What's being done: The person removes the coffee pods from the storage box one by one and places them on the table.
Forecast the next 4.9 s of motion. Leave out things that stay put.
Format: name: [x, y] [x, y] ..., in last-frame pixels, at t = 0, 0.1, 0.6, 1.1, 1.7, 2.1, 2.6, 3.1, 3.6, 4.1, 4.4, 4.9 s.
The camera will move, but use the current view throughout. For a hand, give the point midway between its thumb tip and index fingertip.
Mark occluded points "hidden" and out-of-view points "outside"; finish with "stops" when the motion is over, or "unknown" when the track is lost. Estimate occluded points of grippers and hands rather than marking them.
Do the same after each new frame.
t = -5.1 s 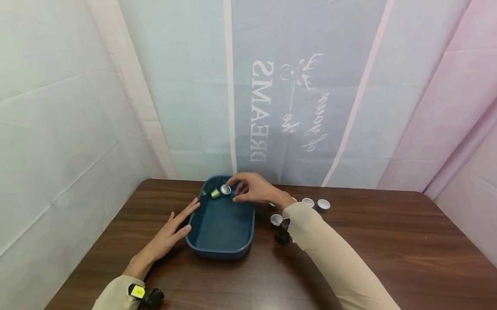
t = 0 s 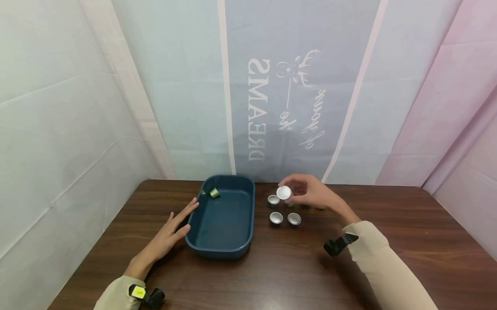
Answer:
dark coffee pod with silver lid: [284, 193] [289, 194] [310, 206] [316, 213] [312, 220] stops
right hand: [287, 195] [292, 197] [312, 208] [320, 216] [316, 223] [316, 223] [316, 223] [316, 222] [320, 216] [310, 209] [294, 202] [268, 202]

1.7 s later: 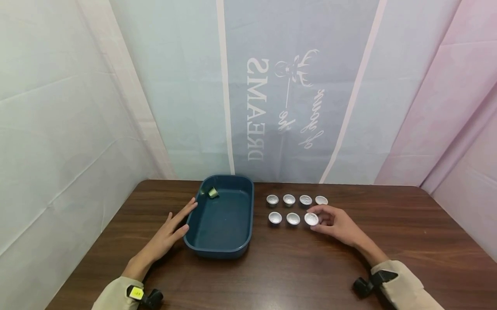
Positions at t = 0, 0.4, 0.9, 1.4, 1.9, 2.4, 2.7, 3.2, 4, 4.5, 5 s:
right hand: [315, 223] [315, 223] [315, 223] [315, 222] [320, 216] [309, 209] [293, 202] [268, 202] [231, 203] [219, 200] [214, 197]

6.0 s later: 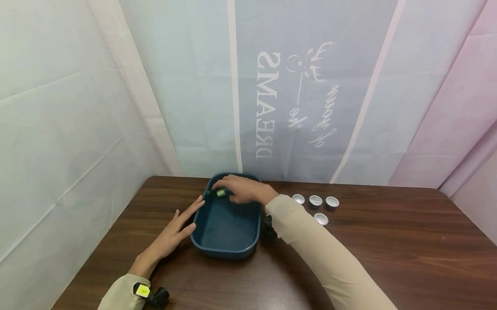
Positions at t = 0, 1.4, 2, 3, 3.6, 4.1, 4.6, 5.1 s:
green coffee pod with silver lid: [221, 193] [230, 202] [231, 206] [231, 204] [236, 197] [253, 190] [279, 188] [314, 196]
right hand: [222, 194] [230, 201] [234, 211] [234, 209] [237, 201] [254, 196] [280, 194] [315, 200]

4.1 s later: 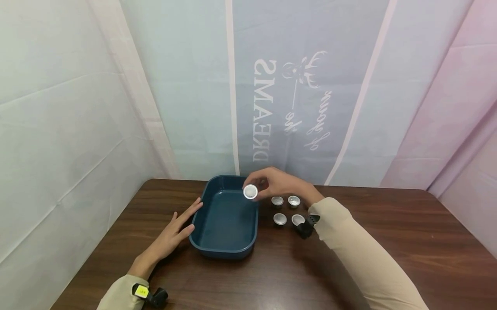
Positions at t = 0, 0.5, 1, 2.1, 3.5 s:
green coffee pod with silver lid: [250, 191] [275, 189] [308, 196] [334, 219] [332, 222]
right hand: [251, 196] [277, 195] [310, 200] [336, 223] [336, 227]

